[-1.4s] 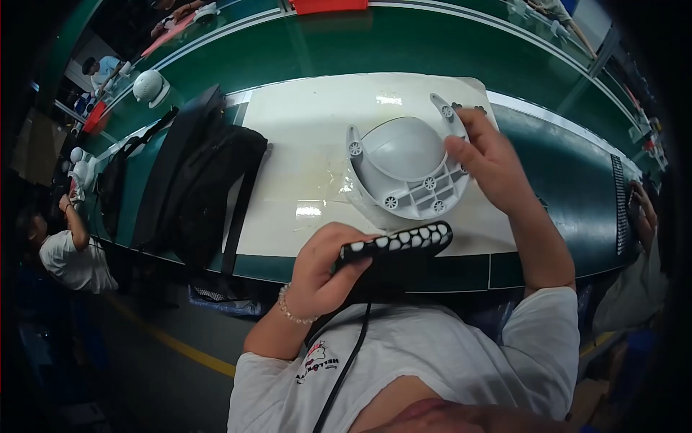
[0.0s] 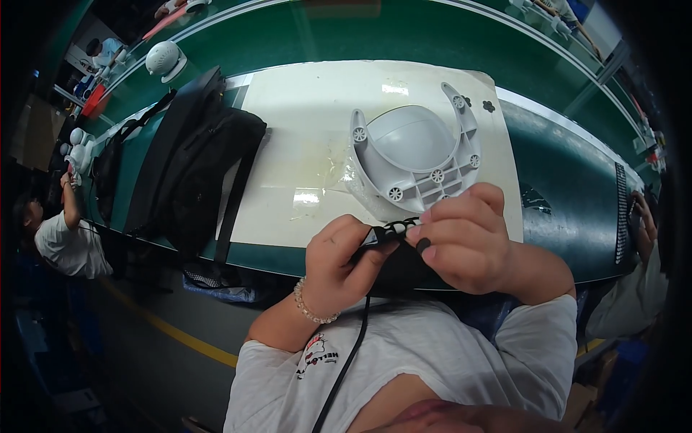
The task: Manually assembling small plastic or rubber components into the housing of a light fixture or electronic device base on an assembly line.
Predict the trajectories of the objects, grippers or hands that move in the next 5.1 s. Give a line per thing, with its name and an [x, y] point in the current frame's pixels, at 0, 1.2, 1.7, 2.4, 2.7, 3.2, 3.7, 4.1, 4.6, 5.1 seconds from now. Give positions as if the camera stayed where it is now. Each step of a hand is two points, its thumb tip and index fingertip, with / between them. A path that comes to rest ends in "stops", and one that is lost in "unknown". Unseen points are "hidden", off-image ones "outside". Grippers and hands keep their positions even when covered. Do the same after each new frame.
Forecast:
black sheet of adhesive pads: [394, 251] [425, 240] [425, 239] [422, 242] [428, 239] [430, 241] [429, 240] [425, 241] [416, 248] [413, 262]
round black rubber pad: hidden [435, 148] [442, 173] [449, 204] stops
round black rubber pad: [423, 246] [467, 110] [478, 168] [469, 190] [496, 171] [476, 165] stops
left hand: [383, 245]/[381, 235] [402, 231]/[405, 214] [400, 234]/[404, 215] [397, 227]/[399, 217] [400, 231]/[401, 212] [405, 231]/[405, 212] [401, 229]/[402, 213] [400, 234]/[393, 224] [398, 244]/[379, 237] [411, 266]/[400, 240]
right hand: [424, 251]/[429, 250] [453, 183]/[465, 122] [464, 204]/[459, 175] [464, 217]/[460, 198] [486, 198]/[496, 181] [480, 169]/[482, 161] [478, 195]/[478, 166] [459, 241]/[471, 203] [458, 258]/[469, 223] [436, 263]/[440, 237]

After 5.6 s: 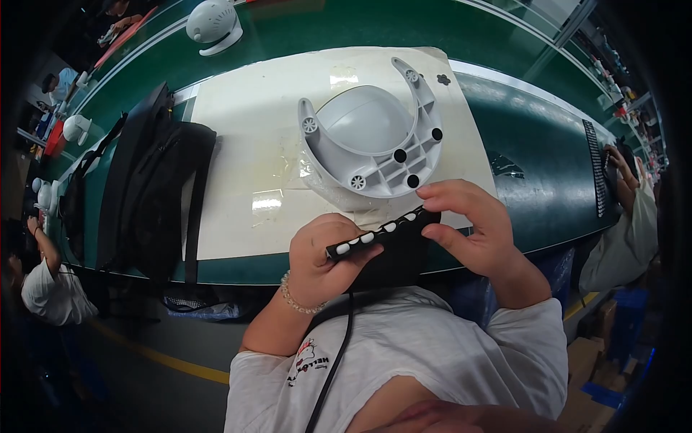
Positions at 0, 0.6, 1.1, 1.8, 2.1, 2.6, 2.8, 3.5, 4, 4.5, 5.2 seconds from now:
white desk fan with crescent base: [370, 136] [370, 136] [370, 136] [363, 136] [358, 136] [352, 144] [351, 145] [371, 138] [368, 128] [373, 128] [440, 39]
black sheet of adhesive pads: [386, 248] [387, 249] [383, 241] [377, 235] [380, 237] [382, 236] [384, 235] [382, 238] [384, 235] [386, 236] [392, 233]
round black rubber pad: hidden hidden [401, 266] [367, 152] [361, 125] [336, 128] [335, 126] [320, 134] [320, 134] [320, 134] hidden
round black rubber pad: hidden [423, 237] [411, 298] [395, 165] [404, 93] [325, 71] [327, 96] [420, 80] [414, 80] [414, 81] hidden
left hand: [376, 248]/[361, 238] [381, 253]/[367, 246] [379, 250]/[363, 245] [380, 221]/[377, 204] [379, 219]/[373, 206] [381, 221]/[372, 208] [381, 219]/[370, 208] [376, 221]/[365, 209] [376, 220]/[365, 207] [376, 221]/[366, 208] [375, 236]/[371, 220]
right hand: [427, 230]/[430, 210] [415, 242]/[422, 240] [397, 296]/[397, 288] [383, 202]/[358, 176] [384, 174]/[369, 99] [349, 132]/[322, 80] [368, 145]/[327, 107] [429, 69]/[419, 78] [427, 79]/[426, 75] [432, 90]/[431, 79] [481, 15]/[468, 20]

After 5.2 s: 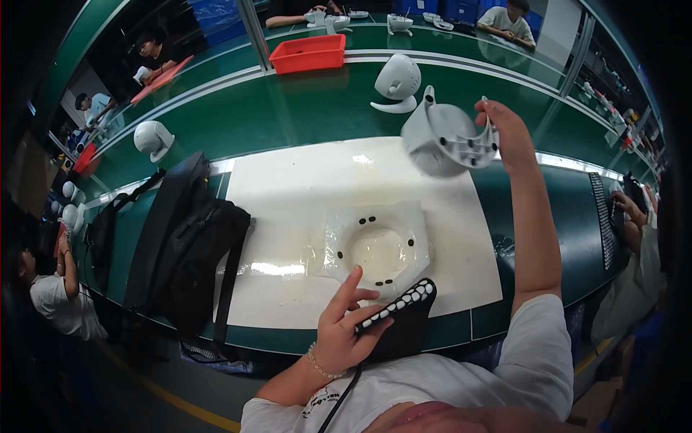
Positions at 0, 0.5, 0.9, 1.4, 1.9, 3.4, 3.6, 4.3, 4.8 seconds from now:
white desk fan with crescent base: [448, 139] [532, 116] stops
white desk fan with crescent base: [397, 82] [397, 82] [397, 82] [447, 99] [387, 237] [386, 247] stops
black sheet of adhesive pads: [400, 316] [396, 324] [397, 328] [401, 321] [397, 324] [380, 327] stops
left hand: [386, 318]/[382, 306] [380, 329]/[378, 313] [383, 335]/[378, 316] [383, 325]/[385, 306] [381, 323]/[383, 309] [369, 319]/[362, 317] [370, 318]/[363, 318] [371, 330]/[361, 321] [362, 330]/[351, 318]
right hand: [486, 101]/[475, 106] [483, 131]/[486, 126] [415, 128]/[418, 124] [438, 97]/[444, 95] [423, 217]/[412, 216] [429, 312]/[426, 303] [432, 313]/[429, 309] [421, 321]/[414, 309] [405, 334]/[392, 302]

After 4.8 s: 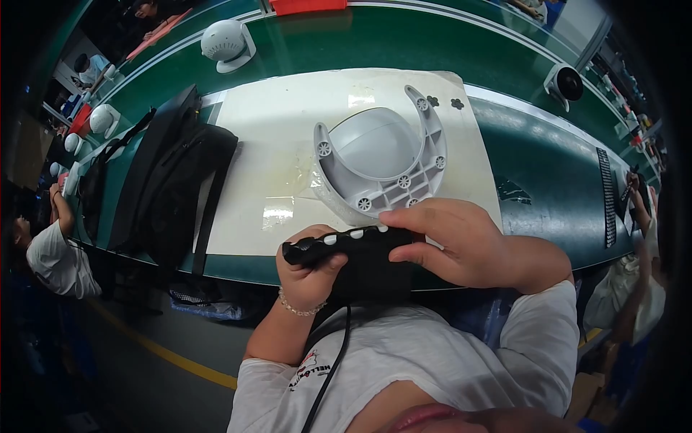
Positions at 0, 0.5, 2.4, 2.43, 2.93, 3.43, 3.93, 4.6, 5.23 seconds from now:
black sheet of adhesive pads: [362, 253] [367, 260] [364, 253] [364, 254] [362, 257] [375, 253] [391, 252] stops
round black rubber pad: hidden hidden hidden hidden hidden hidden [410, 149] [415, 171] [414, 201]
round black rubber pad: hidden hidden hidden hidden hidden hidden [433, 120] [444, 163] [440, 183]
left hand: [348, 256]/[336, 241] [361, 260]/[345, 251] [362, 248]/[352, 246] [362, 247]/[352, 245] [370, 252]/[354, 251] [369, 255]/[356, 250] [378, 246]/[369, 230] [377, 240]/[365, 222] [376, 239]/[363, 223]
right hand: [397, 261]/[383, 216] [409, 254]/[398, 232] [406, 242]/[408, 245] [405, 245]/[407, 250] [388, 267]/[374, 290] [411, 255]/[419, 235] [422, 184]/[431, 115] [434, 200]/[432, 163] [427, 207]/[439, 174]

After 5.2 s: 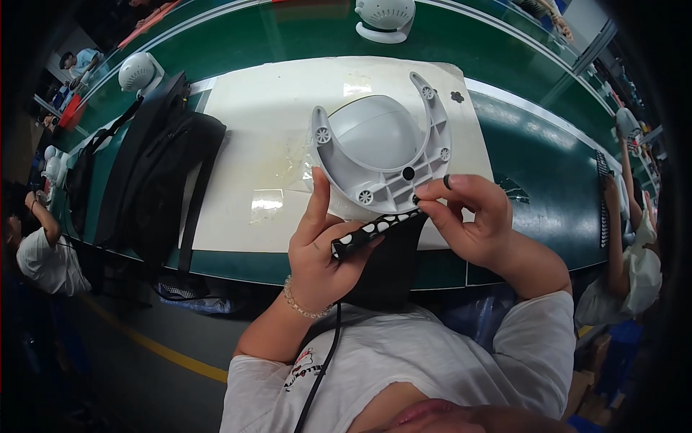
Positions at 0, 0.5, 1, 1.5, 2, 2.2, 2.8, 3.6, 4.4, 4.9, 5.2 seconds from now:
round black rubber pad: [447, 182] [464, 156] [445, 154] stops
round black rubber pad: hidden hidden hidden hidden hidden hidden [381, 257] [382, 278] [361, 283] [419, 243] [395, 137]
left hand: [371, 236]/[359, 219] [366, 238]/[353, 219] [367, 238]/[354, 221] [368, 239]/[351, 227] [375, 241]/[355, 239] [375, 240]/[357, 233] [364, 247]/[373, 234] [367, 250]/[367, 236] [369, 251]/[363, 236] [378, 250]/[364, 237] [381, 251]/[370, 239]
right hand: [428, 205]/[445, 171] [445, 187]/[456, 160] [447, 158]/[445, 146] [459, 175]/[448, 157] [395, 248]/[388, 230] [394, 259]/[388, 257] [393, 268]/[381, 264] [384, 295]/[394, 312] [367, 298]/[361, 317] [400, 255]/[405, 253] [394, 210]/[388, 140]

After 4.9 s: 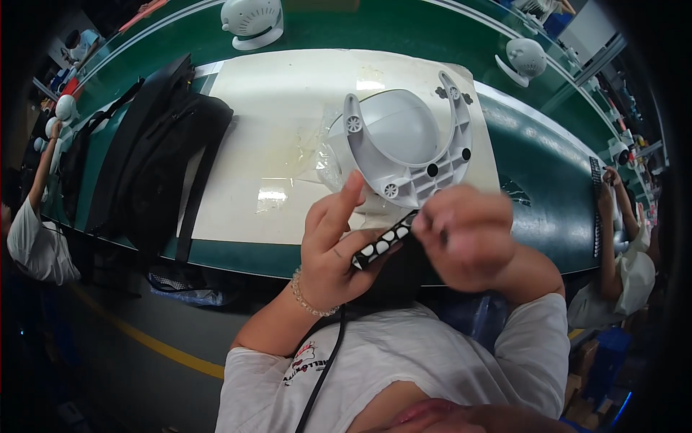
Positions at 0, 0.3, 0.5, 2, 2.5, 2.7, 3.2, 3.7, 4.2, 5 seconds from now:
white desk fan with crescent base: [403, 141] [390, 142] [391, 143] [388, 149] [386, 149] [386, 149] [386, 145] [401, 143] [400, 148] [436, 132]
round black rubber pad: hidden [398, 159] [404, 154] [363, 120] [363, 124] [363, 119] [359, 122] [359, 122] [359, 122] hidden
round black rubber pad: [443, 237] [422, 131] [433, 119] [373, 43] [383, 49] [372, 51] [361, 96] [456, 92] stops
right hand: [419, 249]/[434, 247] [415, 204]/[425, 133] [416, 197]/[429, 123] [377, 122]/[378, 48] [385, 126]/[383, 53] [382, 121]/[381, 49] [415, 144]/[387, 108] [465, 88]/[458, 91] [464, 91]/[459, 94] [363, 169]/[352, 128]

